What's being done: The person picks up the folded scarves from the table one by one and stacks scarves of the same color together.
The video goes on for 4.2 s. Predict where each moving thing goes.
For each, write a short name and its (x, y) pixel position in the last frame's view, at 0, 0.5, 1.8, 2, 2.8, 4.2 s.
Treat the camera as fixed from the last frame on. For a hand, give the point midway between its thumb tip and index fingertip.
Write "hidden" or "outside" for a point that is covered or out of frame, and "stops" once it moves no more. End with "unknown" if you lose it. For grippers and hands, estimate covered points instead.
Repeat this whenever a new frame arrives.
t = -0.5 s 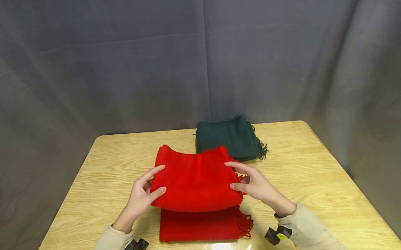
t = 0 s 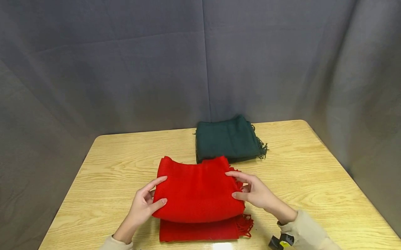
folded red fringed scarf: (198, 192) (199, 205) stops
left hand: (171, 185) (171, 196) (165, 201) (163, 196) (167, 195) (174, 192)
right hand: (227, 181) (228, 191) (232, 198) (233, 192) (231, 188) (225, 184)

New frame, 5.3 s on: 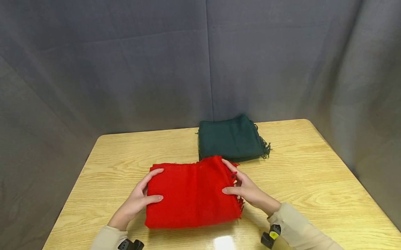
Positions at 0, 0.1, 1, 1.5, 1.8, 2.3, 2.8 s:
folded red fringed scarf: (192, 194) (192, 193) (187, 181) (182, 172) (179, 168) (173, 160) hidden
left hand: (167, 179) (167, 178) (161, 167) (156, 159) (153, 155) (148, 148) unknown
right hand: (222, 172) (221, 171) (218, 158) (214, 150) (211, 145) (205, 139) unknown

